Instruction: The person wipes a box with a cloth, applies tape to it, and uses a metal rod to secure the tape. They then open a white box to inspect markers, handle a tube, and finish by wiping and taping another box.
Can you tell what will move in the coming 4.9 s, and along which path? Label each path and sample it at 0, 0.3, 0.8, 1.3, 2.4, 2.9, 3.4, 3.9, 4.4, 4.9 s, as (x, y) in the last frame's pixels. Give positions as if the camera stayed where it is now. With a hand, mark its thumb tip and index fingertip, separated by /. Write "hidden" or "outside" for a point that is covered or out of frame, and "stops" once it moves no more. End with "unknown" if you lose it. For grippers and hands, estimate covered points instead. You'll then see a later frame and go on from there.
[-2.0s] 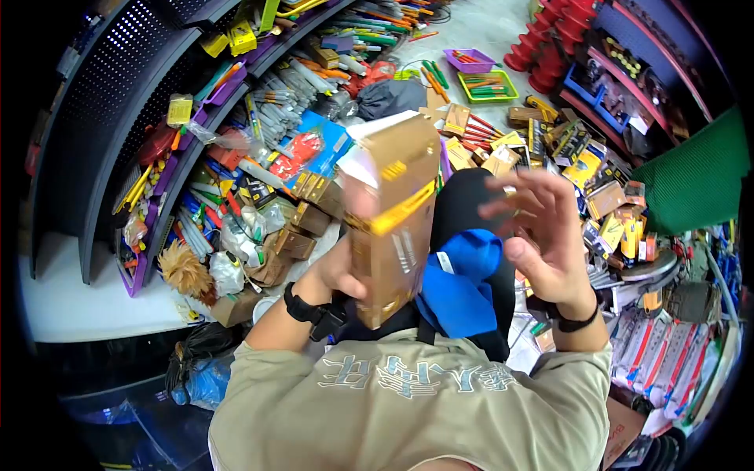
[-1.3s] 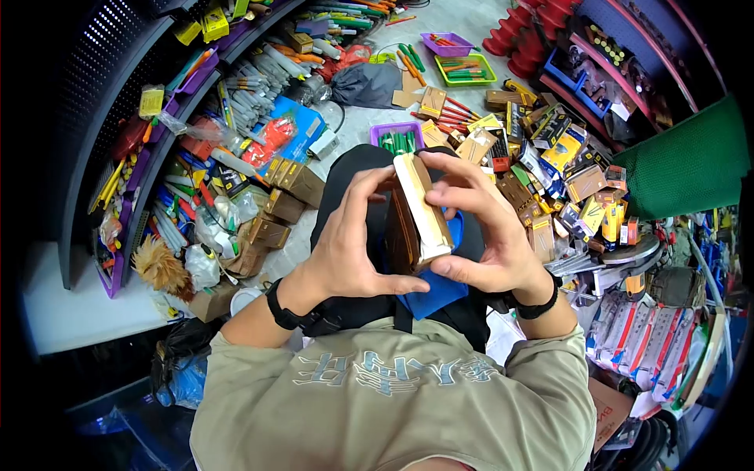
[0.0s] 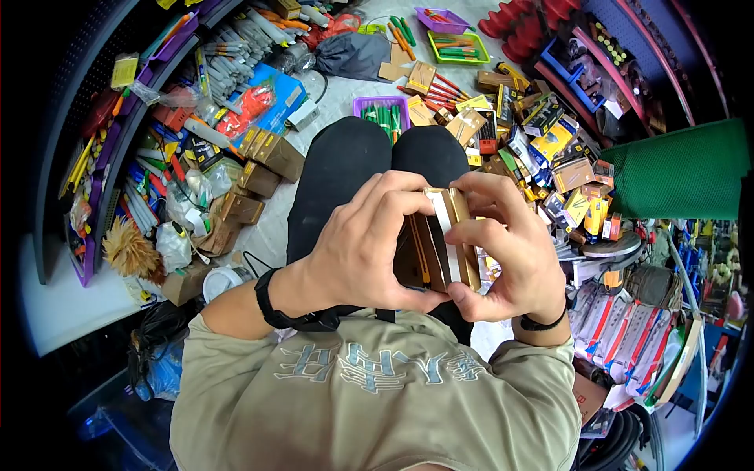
gold cardboard drill bit box: (438, 241) (432, 239) (432, 238) (444, 227) (448, 258) (515, 208) (524, 215) (512, 188) (494, 182) (486, 186)
left hand: (440, 284)/(431, 202) (439, 287)/(423, 201) (441, 270)/(445, 187) (450, 264)/(464, 189) (407, 165)/(414, 178) (441, 227)/(461, 168) (442, 169)/(434, 152) (442, 194)/(435, 159) (447, 209)/(447, 154) (425, 233)/(410, 163)
right hand: (447, 284)/(450, 232) (438, 281)/(445, 224) (456, 251)/(450, 168) (441, 271)/(459, 157) (419, 282)/(481, 205) (443, 234)/(590, 167) (475, 241)/(599, 180) (559, 212)/(548, 167) (534, 196)/(517, 166) (513, 177)/(482, 159)

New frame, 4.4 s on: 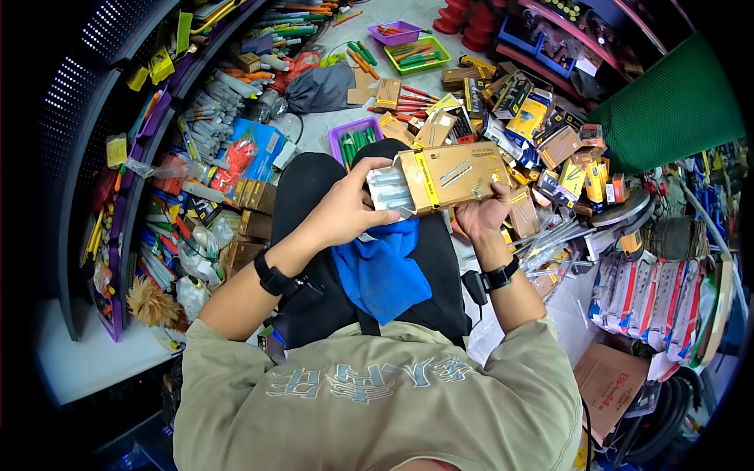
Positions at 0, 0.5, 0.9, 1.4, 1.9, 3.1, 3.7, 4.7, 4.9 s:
gold cardboard drill bit box: (454, 177) (409, 188) (336, 235) (324, 240) (329, 235) (337, 243) (339, 261) stops
clear plastic tube with label: hidden hidden hidden (448, 221) (442, 203) (434, 168) (432, 178) (463, 201) hidden
left hand: (394, 216)/(386, 164) (355, 244)/(339, 184) (292, 248)/(275, 222) (267, 229)/(265, 220) (274, 218)/(272, 214) (276, 232)/(270, 225) (287, 355)/(286, 347) (302, 368)/(295, 367) (303, 372)/(296, 369)
right hand: (497, 179)/(474, 154) (461, 167)/(429, 158) (441, 238)/(422, 215) (450, 236)/(460, 244) (444, 210)/(439, 221) (525, 162)/(517, 193) (521, 163)/(511, 196) (468, 199)/(470, 210) (462, 221)/(463, 231)

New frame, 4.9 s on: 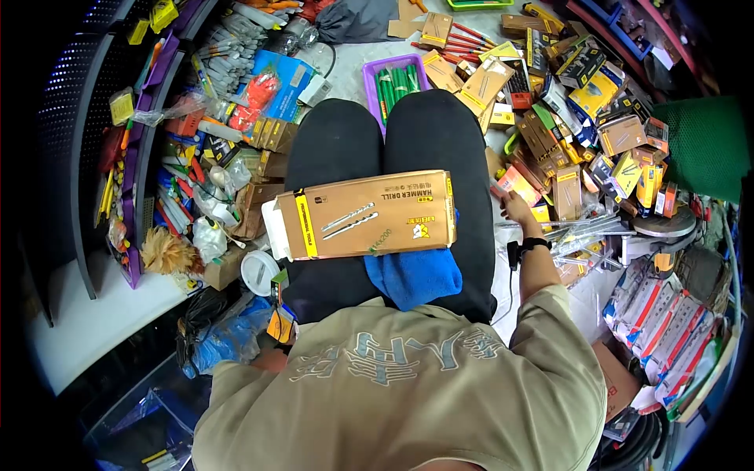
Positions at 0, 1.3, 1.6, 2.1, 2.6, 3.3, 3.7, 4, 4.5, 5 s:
gold cardboard drill bit box: (365, 217) (321, 251) (317, 234) (297, 223) (285, 228) (302, 224) (304, 220) (284, 222) (244, 215) (267, 201)
left hand: (313, 319)/(307, 315) (295, 328)/(232, 262) (274, 293)/(226, 243) (256, 273)/(226, 229) (238, 267)/(220, 234) (242, 250)/(234, 219) (241, 244)/(239, 214) (210, 258)/(218, 209) (156, 273)/(168, 196) (192, 215)/(205, 195)
right hand: (503, 188)/(501, 198) (383, 256)/(324, 205) (376, 246)/(311, 188) (337, 226)/(280, 170) (323, 222)/(270, 184) (343, 228)/(304, 187) (343, 234)/(311, 183) (333, 236)/(290, 174) (307, 225)/(273, 142) (290, 217)/(296, 152)

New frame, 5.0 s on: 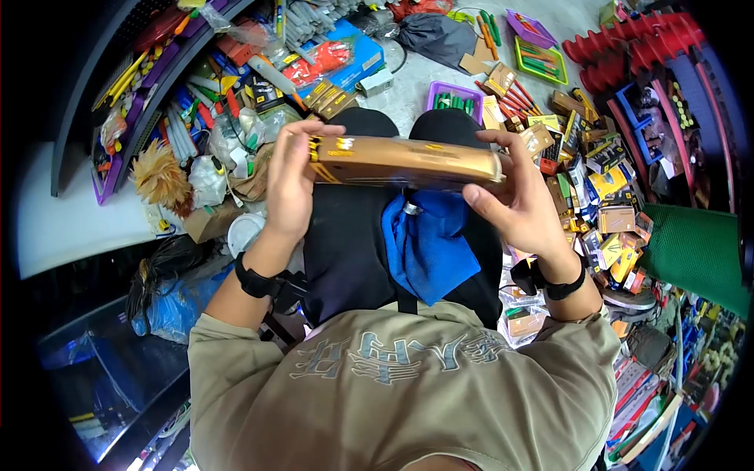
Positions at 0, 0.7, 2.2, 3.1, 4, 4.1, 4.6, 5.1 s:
gold cardboard drill bit box: (404, 162) (388, 181) (339, 253) (315, 292) stops
roll of clear tape: hidden hidden (291, 380) (281, 379) (305, 422) (308, 422) (317, 421) (319, 409)
thin metal rod: hidden hidden (297, 407) (301, 414) (294, 429) (297, 428) hidden hidden
left hand: (300, 132)/(322, 120) (275, 149)/(323, 147) (287, 397)/(276, 394) (278, 387)/(279, 390) (292, 425)/(300, 418) (291, 422)/(303, 416) (262, 408)/(264, 403) (287, 402)/(265, 404)
right hand: (465, 189)/(482, 137) (482, 157)/(463, 144) (346, 230)/(353, 203) (307, 392)/(279, 370) (308, 430)/(283, 420) (308, 428)/(290, 422) (301, 424)/(298, 420) (302, 414)/(297, 408)

